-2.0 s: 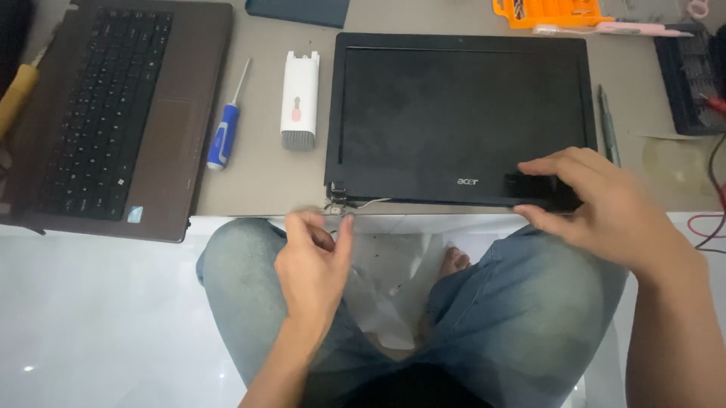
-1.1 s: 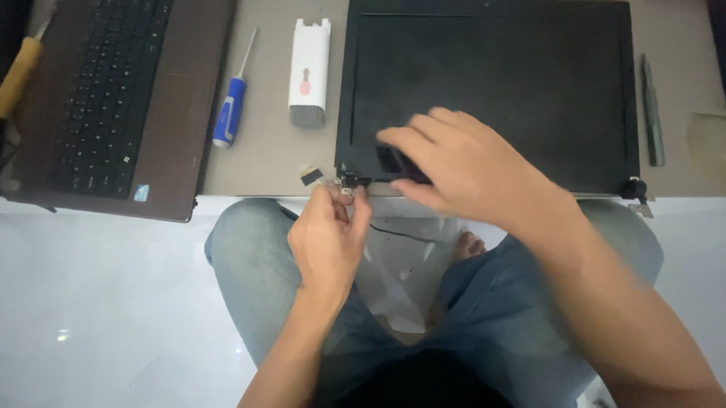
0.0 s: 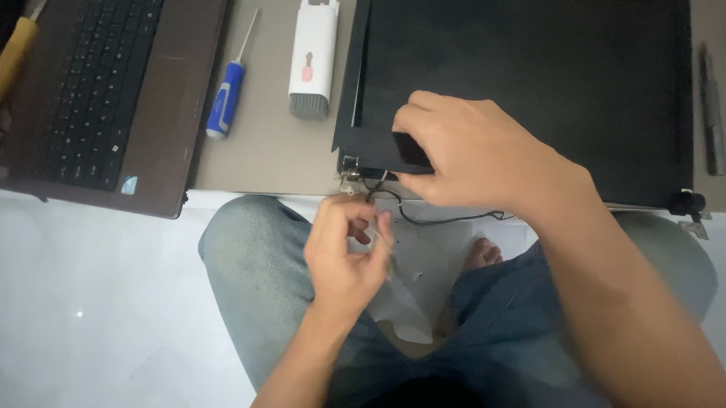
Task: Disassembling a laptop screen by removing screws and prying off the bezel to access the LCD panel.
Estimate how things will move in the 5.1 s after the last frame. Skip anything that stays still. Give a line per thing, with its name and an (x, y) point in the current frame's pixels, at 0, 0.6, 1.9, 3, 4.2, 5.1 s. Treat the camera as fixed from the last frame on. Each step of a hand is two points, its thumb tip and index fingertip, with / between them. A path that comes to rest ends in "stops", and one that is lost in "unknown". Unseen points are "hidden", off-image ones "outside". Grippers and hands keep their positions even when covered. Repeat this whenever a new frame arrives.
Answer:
black plastic screen bezel: (517, 79) (513, 78) (493, 87) (509, 86) (509, 81) (501, 82)
black display cable bundle: (400, 207) (401, 208) (395, 229) (385, 208) (387, 206) (407, 228)
left hand: (386, 216)/(373, 214) (385, 199)/(371, 201) (380, 217)/(381, 191) (480, 259)/(441, 201) (471, 243)/(430, 185) (390, 202)/(396, 173)
right hand: (414, 174)/(414, 144) (419, 171)/(422, 151) (396, 186)/(404, 138) (399, 195)/(411, 136) (400, 185)/(417, 143) (384, 180)/(399, 132)

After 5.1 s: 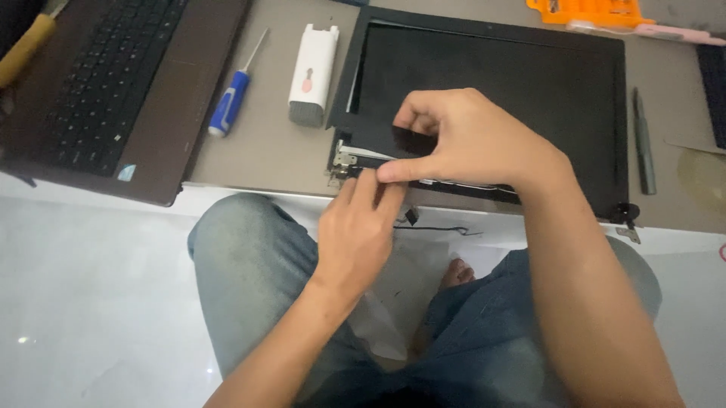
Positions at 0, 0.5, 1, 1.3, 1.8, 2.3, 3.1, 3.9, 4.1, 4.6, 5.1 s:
black plastic screen bezel: (483, 100) (488, 102) (482, 101) (480, 102) (482, 100) (469, 96) (454, 95) (471, 106) stops
black display cable bundle: (403, 221) (409, 222) (401, 227) (402, 230) (409, 230) (400, 234) (397, 248) (392, 235) stops
left hand: (388, 198)/(395, 173) (394, 200)/(397, 182) (381, 189)/(386, 165) (383, 186)/(383, 167) (387, 204)/(387, 173) (384, 223)/(365, 176) (375, 214)/(358, 166) (378, 216)/(366, 167) (380, 215)/(365, 163) (382, 220)/(369, 165) (376, 213)/(367, 168)
right hand: (386, 175)/(399, 138) (389, 182)/(411, 151) (386, 171)/(424, 146) (387, 173)/(424, 153) (384, 179)/(424, 159) (380, 182)/(411, 153) (392, 159)/(407, 154) (400, 164)/(410, 156) stops

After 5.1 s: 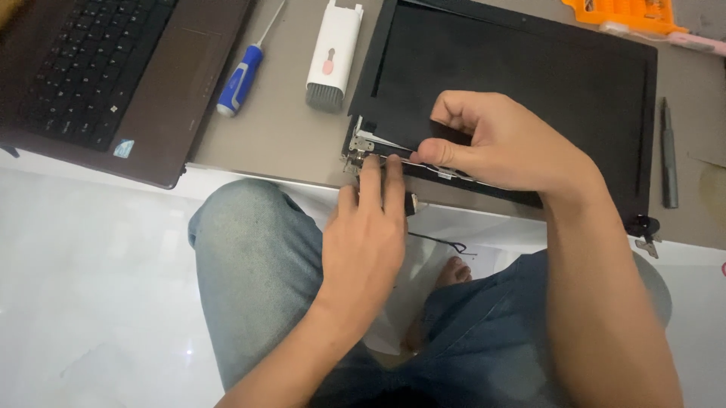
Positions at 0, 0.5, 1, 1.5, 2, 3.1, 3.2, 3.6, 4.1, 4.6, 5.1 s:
black plastic screen bezel: (508, 96) (513, 99) (511, 102) (510, 103) (508, 106) (505, 105) (503, 106) (502, 108) (498, 109) (490, 109) (487, 111)
black display cable bundle: (412, 231) (423, 232) (413, 245) (359, 181) (391, 222) (381, 215) (380, 213) (381, 221) (374, 218) (375, 224) (386, 236)
left hand: (393, 204)/(387, 155) (402, 216)/(394, 159) (395, 226)/(382, 167) (414, 228)/(387, 168) (436, 238)/(383, 188) (355, 173)/(347, 174) (356, 177)/(349, 167) (360, 180)/(353, 188) (360, 189)/(353, 180) (359, 197)/(356, 173) (366, 194)/(362, 173)
right hand: (421, 156)/(437, 150) (417, 154)/(438, 150) (423, 146)/(414, 133) (422, 144)/(414, 130) (417, 148)/(415, 133) (401, 163)/(411, 135) (403, 164)/(412, 132) (385, 169)/(414, 133) (375, 156)/(412, 134) (374, 165)/(372, 118) (376, 175)/(366, 132)

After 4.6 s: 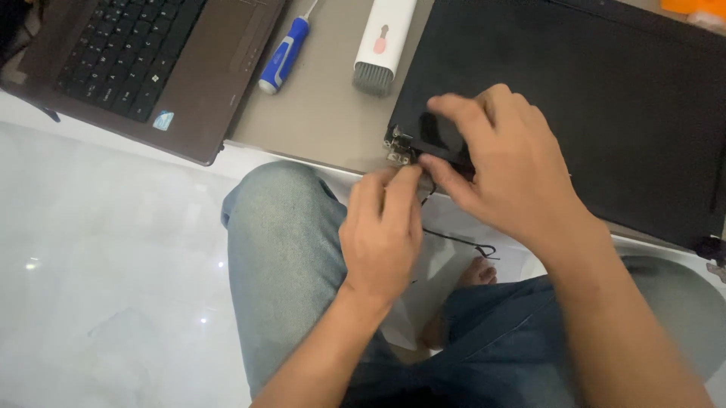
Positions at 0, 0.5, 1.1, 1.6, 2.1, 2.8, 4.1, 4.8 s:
black display cable bundle: (427, 221) (438, 235) (407, 300) (372, 344) (365, 342) (357, 342) (401, 311) (404, 221)
left hand: (411, 190)/(413, 164) (419, 187)/(419, 165) (414, 197)/(408, 164) (399, 198)/(402, 163) (398, 199)/(399, 163) (399, 199)/(400, 164) (411, 199)/(406, 153) (406, 199)/(413, 166)
right hand: (430, 157)/(436, 105) (433, 168)/(428, 121) (423, 144)/(433, 116) (418, 145)/(412, 106) (414, 141)/(409, 103) (418, 137)/(404, 103) (430, 147)/(413, 111) (440, 152)/(421, 113)

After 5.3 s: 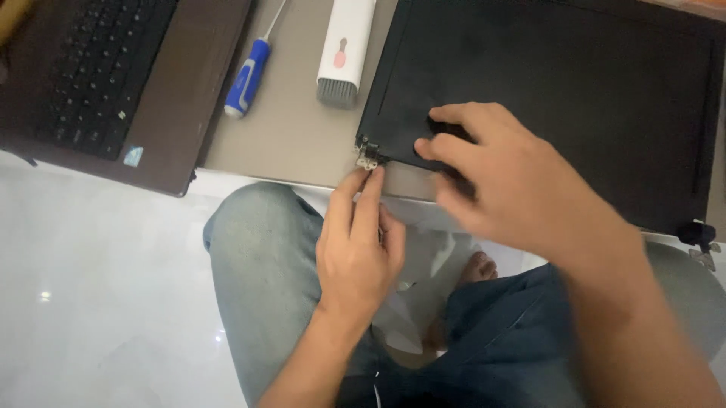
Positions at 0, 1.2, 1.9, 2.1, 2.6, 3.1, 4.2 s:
black display cable bundle: (380, 232) (405, 188) (416, 218) (415, 212) (384, 195) (399, 233) hidden
left hand: (379, 214)/(376, 170) (375, 188)/(366, 194) (385, 176)/(375, 186) (386, 181)/(382, 187) (378, 186)/(369, 191) (381, 182)/(366, 194) (344, 201)/(343, 188)
right hand: (444, 182)/(422, 147) (420, 166)/(390, 131) (420, 187)/(381, 142) (429, 186)/(382, 138) (433, 185)/(381, 140) (412, 172)/(387, 134) (415, 173)/(399, 126)

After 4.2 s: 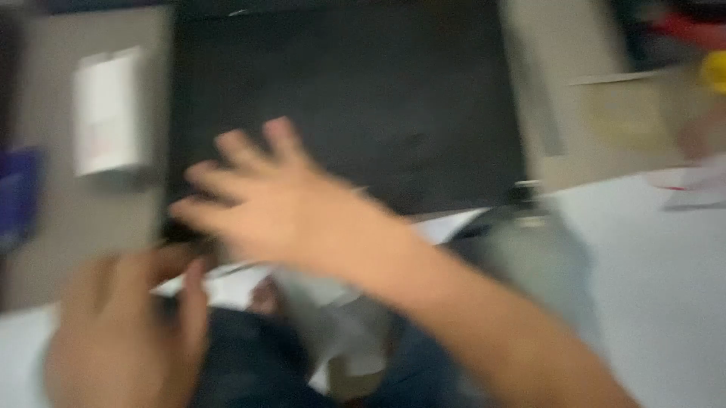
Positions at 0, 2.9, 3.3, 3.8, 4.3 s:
black Acer laptop screen assembly: (346, 113) (303, 107) (313, 114) (276, 117) (288, 116)
black plastic screen bezel: (346, 113) (302, 103) (312, 110) (275, 113) (287, 112)
right hand: (236, 238)/(186, 201) (214, 249)/(128, 69) (214, 220)/(160, 148) (135, 259)/(62, 155) (162, 252)/(112, 190)

